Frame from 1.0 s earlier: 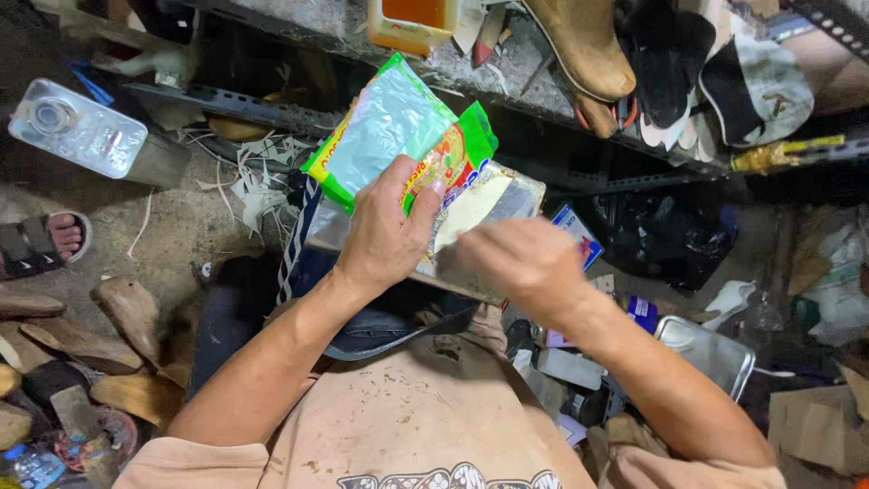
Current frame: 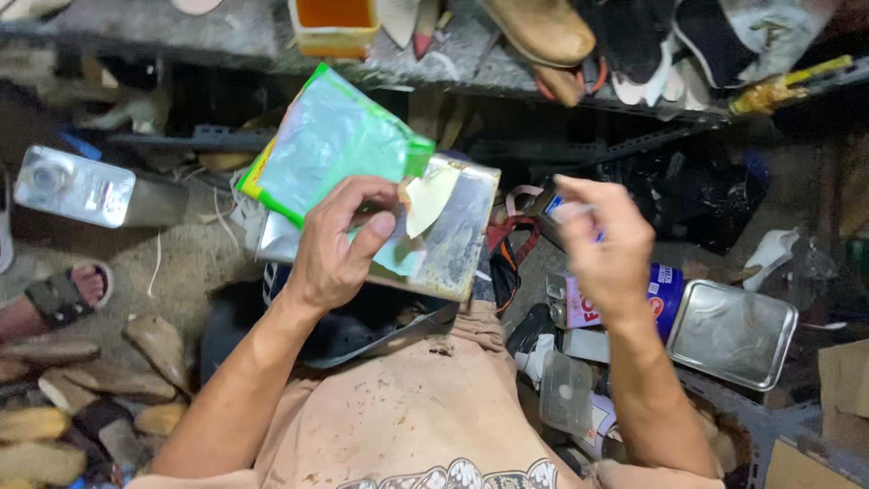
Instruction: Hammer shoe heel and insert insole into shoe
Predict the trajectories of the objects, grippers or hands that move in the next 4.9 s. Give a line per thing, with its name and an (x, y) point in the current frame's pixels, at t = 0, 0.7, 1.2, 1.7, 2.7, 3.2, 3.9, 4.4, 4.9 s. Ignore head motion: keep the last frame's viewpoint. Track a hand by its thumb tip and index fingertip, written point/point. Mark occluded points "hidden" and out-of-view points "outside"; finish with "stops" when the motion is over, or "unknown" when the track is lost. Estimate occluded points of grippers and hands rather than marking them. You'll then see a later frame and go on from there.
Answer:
green plastic packet: (333, 156) (340, 184) (354, 197) (283, 231) (166, 286) stops
flat metal work plate: (421, 238) (393, 245) (387, 234) (319, 251) (212, 277) (210, 264) stops
cream heel stiffener piece: (430, 197) (544, 249) hidden hidden hidden (479, 296) (479, 296) (480, 297) (412, 250)
dark grey shoe upper: (369, 329) (369, 329) (369, 329) (348, 306) (246, 299) (272, 388) (288, 388) (242, 338) (273, 329)
left hand: (392, 223)/(397, 207) (435, 272)/(443, 233) (286, 228)/(287, 206) unknown
right hand: (559, 215)/(559, 194) (578, 278)/(563, 270) (484, 279)/(477, 252) (437, 308)/(438, 273) (404, 262)/(400, 238) (361, 319)/(358, 302) (380, 295)/(371, 282) (488, 307)/(494, 303) (417, 249)/(431, 232)

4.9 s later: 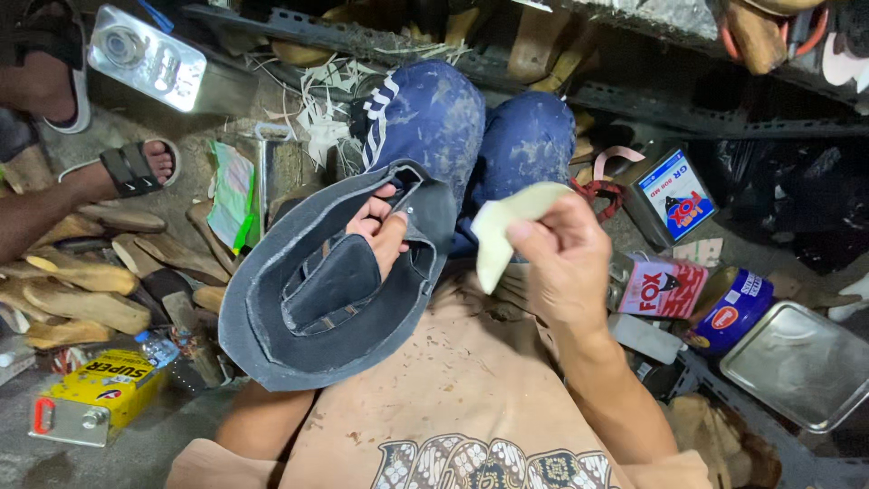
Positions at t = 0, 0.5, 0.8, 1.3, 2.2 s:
cream heel stiffener piece: (505, 228) (438, 234) (441, 216) (483, 188) (431, 222)
dark grey shoe upper: (337, 278) (328, 284) (322, 279) (306, 245) (334, 268)
right hand: (512, 229)/(533, 211) (447, 224)/(453, 217) (464, 201)/(462, 197) (491, 190)/(504, 173) (439, 213)/(445, 211)

